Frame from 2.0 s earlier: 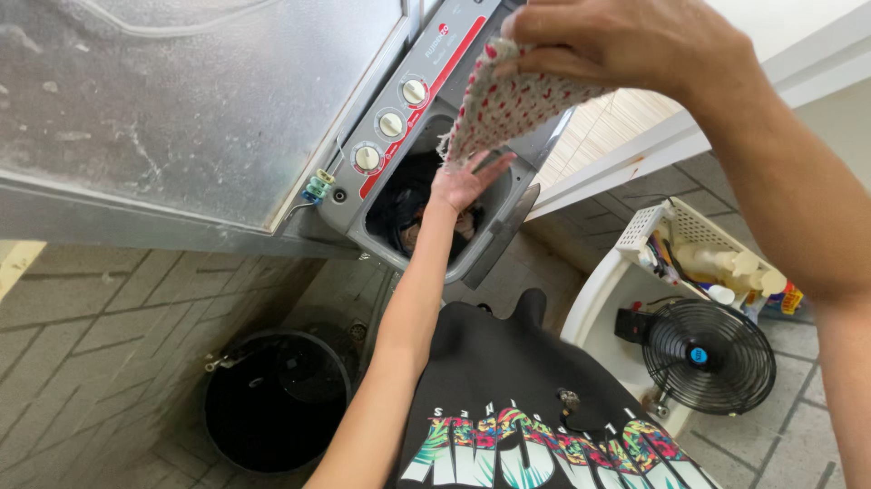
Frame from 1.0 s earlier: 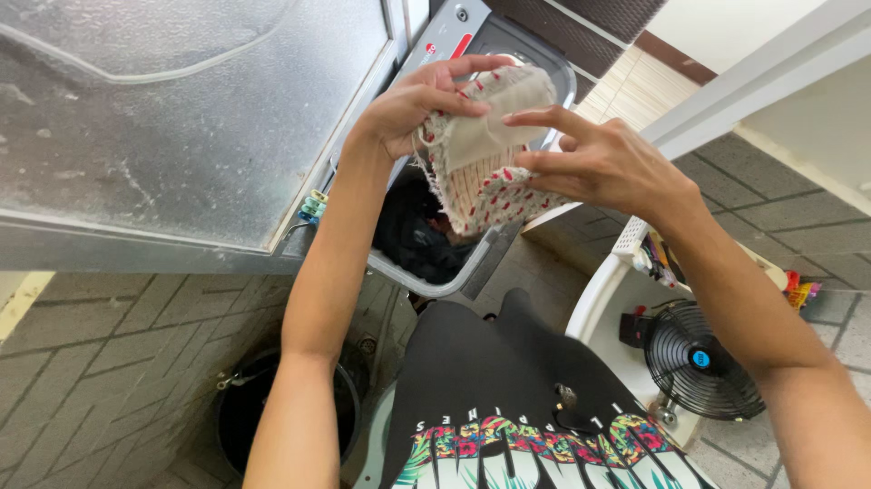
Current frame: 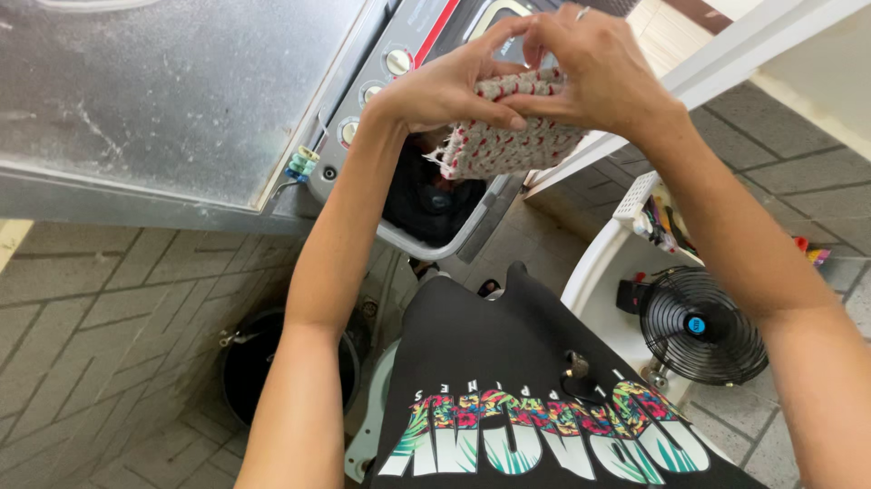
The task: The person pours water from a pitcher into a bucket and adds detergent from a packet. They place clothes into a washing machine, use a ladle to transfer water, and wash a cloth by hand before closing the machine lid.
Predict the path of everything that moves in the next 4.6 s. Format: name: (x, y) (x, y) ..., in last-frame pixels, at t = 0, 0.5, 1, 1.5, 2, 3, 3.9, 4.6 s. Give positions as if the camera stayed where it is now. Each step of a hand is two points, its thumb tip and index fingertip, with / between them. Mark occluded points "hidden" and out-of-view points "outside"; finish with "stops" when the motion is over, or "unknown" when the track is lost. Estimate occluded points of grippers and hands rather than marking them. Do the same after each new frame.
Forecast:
white knitted cloth with red flecks: (506, 129) (460, 109) (486, 124) (518, 126) (517, 104) (466, 112) (413, 168) (350, 230)
left hand: (519, 134)/(545, 37) (451, 97)/(453, 52) (469, 95)/(481, 80) (489, 102)/(492, 69) (446, 112)/(471, 98) (434, 101)/(455, 91) (404, 161)/(406, 150) (319, 229)/(332, 213)
right hand: (507, 101)/(540, 55) (480, 135)/(465, 62) (514, 97)/(533, 91) (502, 109)/(509, 91) (547, 52)/(541, 49) (481, 154)/(492, 135) (513, 224)/(499, 194) (516, 188)/(518, 164)

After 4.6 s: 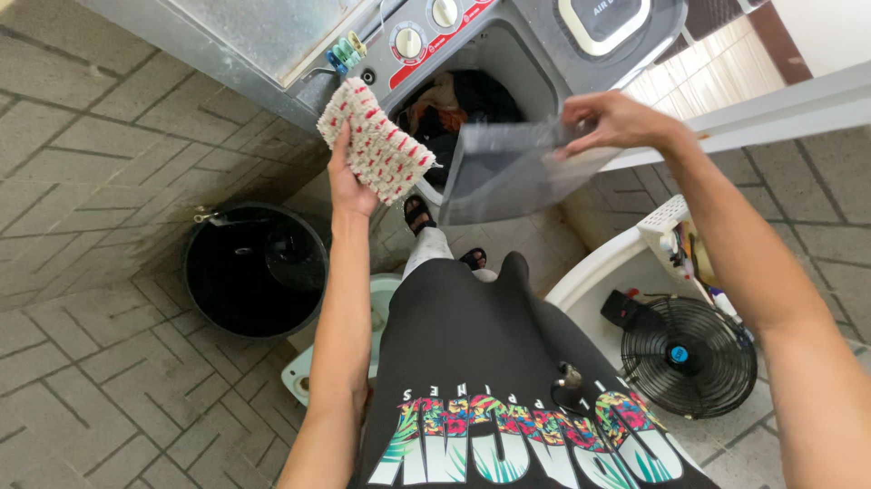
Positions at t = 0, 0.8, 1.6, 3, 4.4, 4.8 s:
white knitted cloth with red flecks: (377, 141) (431, 116) (425, 143) (299, 380) (264, 340) (233, 357)
dark translucent washing machine lid: (514, 170) (478, 114) (472, 116) (470, 108) stops
gray translucent water ladle: hidden hidden hidden hidden (302, 255) (278, 274)
left hand: (345, 128)/(364, 117) (416, 102)/(431, 99) (406, 139)/(400, 143) (312, 384)/(295, 373) (273, 340)/(273, 330) (253, 347)/(240, 361)
right hand: (563, 159)/(573, 135) (544, 66)/(542, 82) (511, 81)/(523, 47) (305, 365)/(297, 356) (287, 234)/(275, 236) (306, 236)/(290, 239)

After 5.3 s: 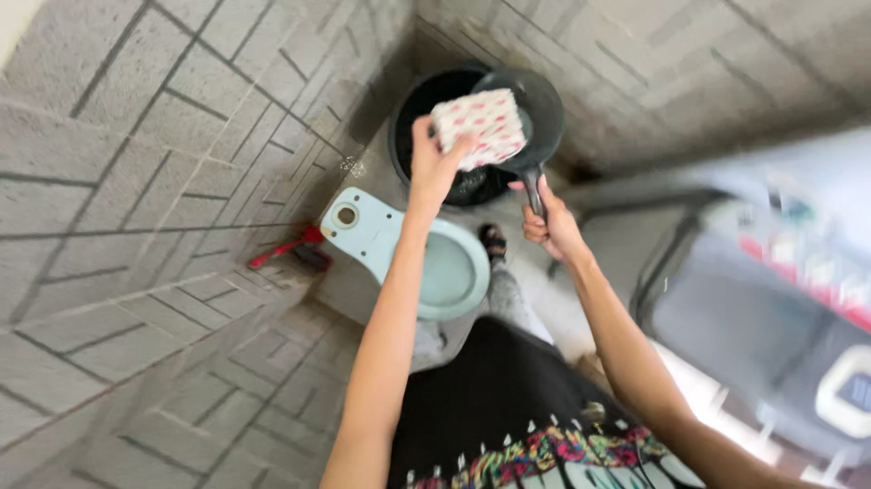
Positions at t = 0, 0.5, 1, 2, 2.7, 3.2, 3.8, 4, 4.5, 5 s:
white knitted cloth with red flecks: (480, 129) (629, 209) (759, 301) (730, 318) (812, 333) (794, 339) stops
gray translucent water ladle: (520, 122) (684, 236) (857, 339) (813, 345) stops
left hand: (471, 136)/(445, 118) (653, 228)/(633, 185) (784, 334)/(814, 318) (742, 316)/(748, 311) (862, 410)/outside outside outside outside outside outside
right hand: (546, 179)/(511, 184) (668, 311)/(625, 295) (795, 384)/(762, 361) (752, 328)/(794, 324) outside outside outside outside outside outside

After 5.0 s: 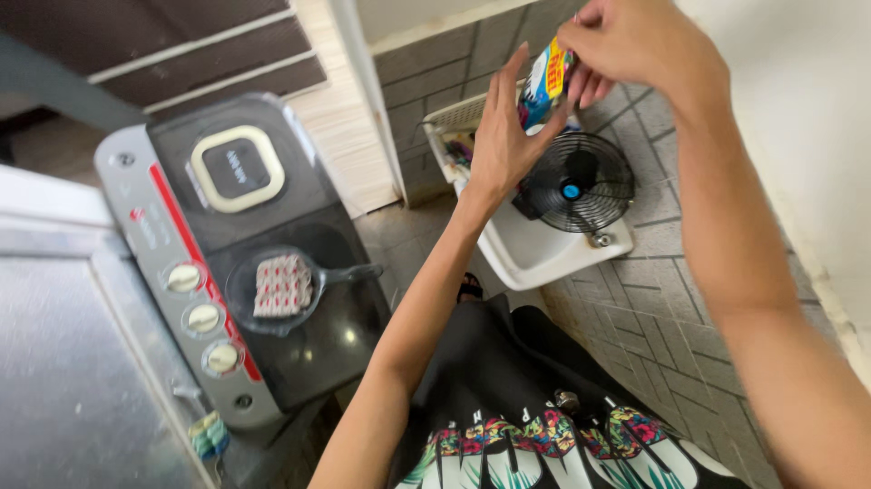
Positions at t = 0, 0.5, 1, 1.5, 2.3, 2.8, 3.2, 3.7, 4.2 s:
blue detergent packet: (546, 84) (371, 266) (335, 288) (330, 282) (325, 274) (333, 297) (339, 273) (348, 287) (353, 293)
left hand: (566, 116)/(516, 52) (388, 271)/(366, 250) (336, 289)/(345, 274) (321, 285)/(343, 267) (305, 280)/(330, 261) (317, 300)/(340, 284) (317, 279)/(341, 260) (329, 292)/(354, 275) (336, 296)/(361, 280)
right hand: (565, 35)/(565, 61) (354, 238)/(384, 242) (316, 263)/(320, 259) (300, 258)/(308, 257) (300, 242)/(307, 243) (310, 266)/(316, 267) (318, 239)/(323, 241) (329, 254)/(335, 257) (333, 258)/(338, 259)

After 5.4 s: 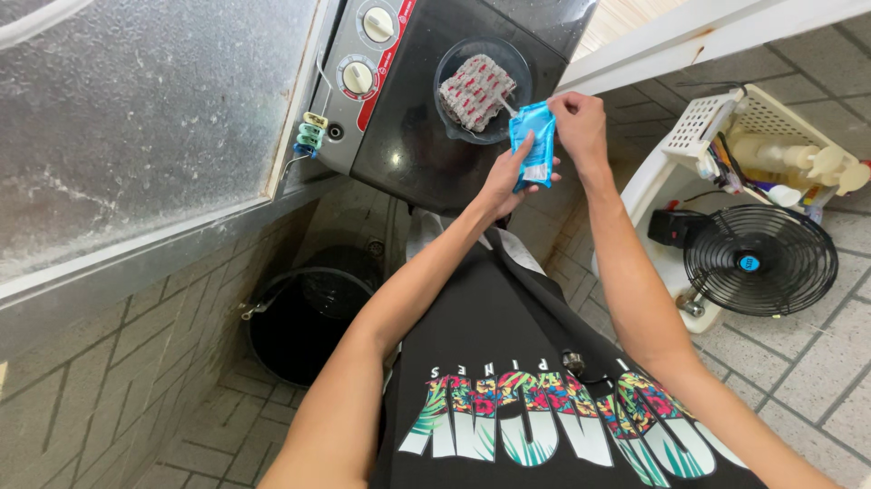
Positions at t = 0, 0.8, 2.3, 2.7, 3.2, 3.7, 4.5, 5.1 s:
gray translucent water ladle: (482, 90) (482, 90) (469, 7) stops
blue detergent packet: (533, 144) (510, 137) (477, 16) (486, 29) (496, 45) (497, 43) (500, 65) (617, 115)
left hand: (530, 132)/(550, 142) (502, 124)/(527, 135) (474, 9)/(487, 3) (481, 25)/(492, 31) (484, 36)/(496, 48) (488, 66)/(498, 69) (476, 51)/(483, 64) (586, 120)/(605, 103)
right hand: (553, 100)/(547, 104) (522, 88)/(524, 96) (469, 71)/(457, 84) (516, 52)/(488, 67) (514, 22)/(514, 39) (500, 64)/(505, 71) (510, 43)/(506, 59) (650, 179)/(648, 177)

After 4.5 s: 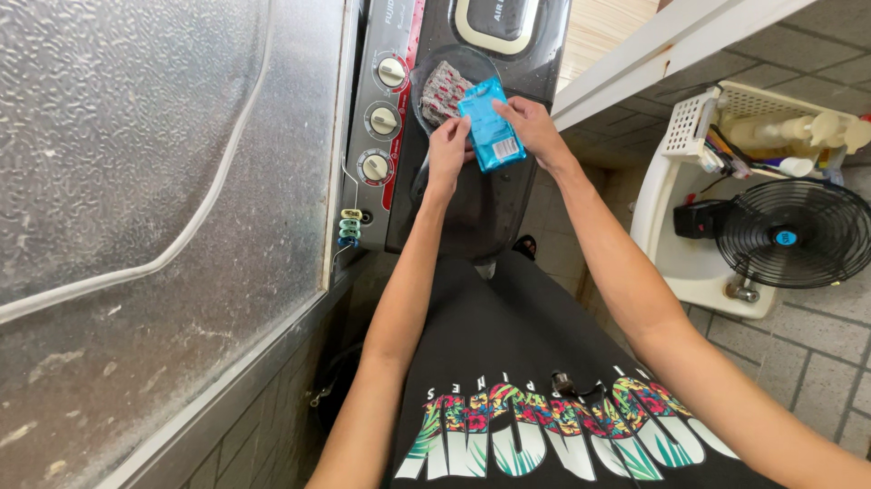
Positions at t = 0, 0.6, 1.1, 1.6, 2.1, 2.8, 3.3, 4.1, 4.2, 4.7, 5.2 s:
blue detergent packet: (491, 125) (608, 143) (716, 180) (677, 198) (683, 211) (747, 246) (756, 254) (674, 211) (670, 197) (721, 183) (779, 161)
small red clip: hidden hidden hidden hidden hidden (771, 220) (812, 225) (713, 171) (716, 160) (770, 132) (837, 145)
left hand: (467, 120)/(476, 128) (581, 154)/(594, 136) (684, 190)/(701, 177) (665, 197)/(672, 186) (701, 197)/(707, 190) (781, 203)/(769, 206) (802, 227)/(789, 224) (710, 171)/(700, 172) (702, 150)/(685, 168) (769, 133)/(749, 138) (824, 109)/(781, 116)
right hand: (495, 106)/(495, 119) (659, 184)/(656, 183) (680, 170)/(690, 159) (653, 200)/(668, 195) (681, 217)/(690, 196) (784, 229)/(787, 218) (822, 232)/(821, 217) (724, 176)/(721, 165) (729, 164)/(729, 151) (781, 144)/(783, 130) (832, 152)/(837, 136)

